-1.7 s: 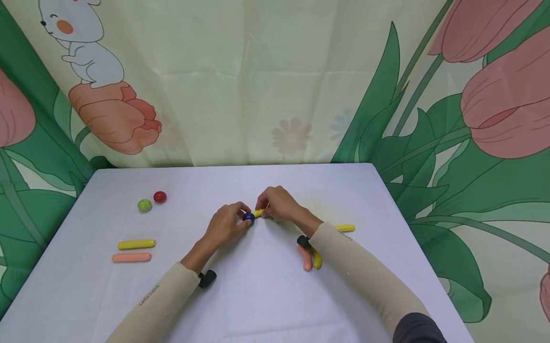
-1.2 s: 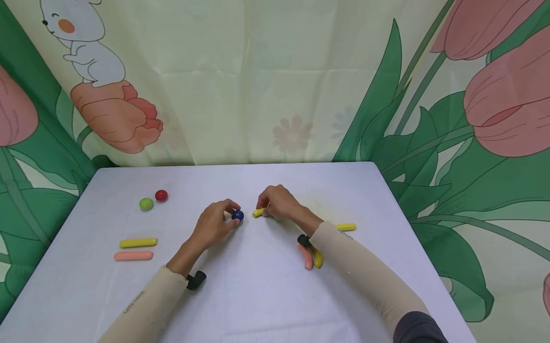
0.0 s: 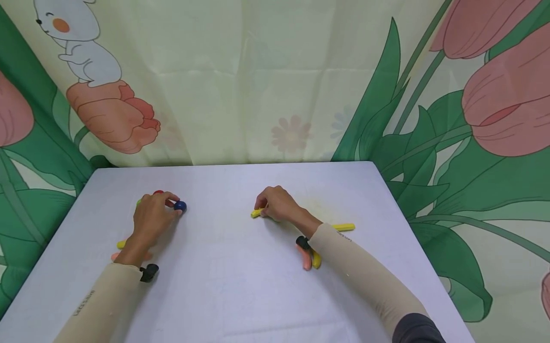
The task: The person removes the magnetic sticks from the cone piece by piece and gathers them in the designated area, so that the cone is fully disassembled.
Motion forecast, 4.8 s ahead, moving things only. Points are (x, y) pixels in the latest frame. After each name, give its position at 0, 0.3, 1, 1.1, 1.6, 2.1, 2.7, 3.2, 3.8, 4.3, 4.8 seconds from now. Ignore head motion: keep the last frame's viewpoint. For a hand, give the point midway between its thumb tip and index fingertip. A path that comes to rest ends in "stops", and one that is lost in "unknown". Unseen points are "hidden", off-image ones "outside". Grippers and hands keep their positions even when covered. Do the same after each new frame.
blue magnetic ball: (180, 206) (175, 203) (170, 200) stops
green magnetic ball: hidden hidden hidden hidden hidden (272, 225) (264, 227) (251, 226) (249, 224) (248, 222) (245, 221)
left hand: (181, 207) (174, 204) (168, 201) (169, 201) (168, 201) (182, 198) (193, 205) (236, 227) (252, 226) (252, 225) (247, 223)

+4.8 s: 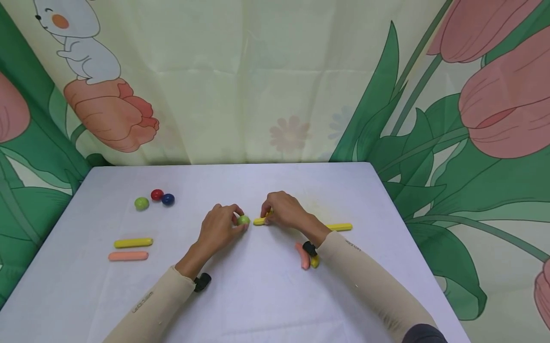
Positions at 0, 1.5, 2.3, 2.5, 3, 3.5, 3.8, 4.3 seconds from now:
green magnetic ball: (244, 221) (192, 209) (151, 196) (140, 196) (123, 196) (123, 204) stops
left hand: (247, 223) (192, 210) (151, 196) (139, 195) (120, 197) (117, 205) stops

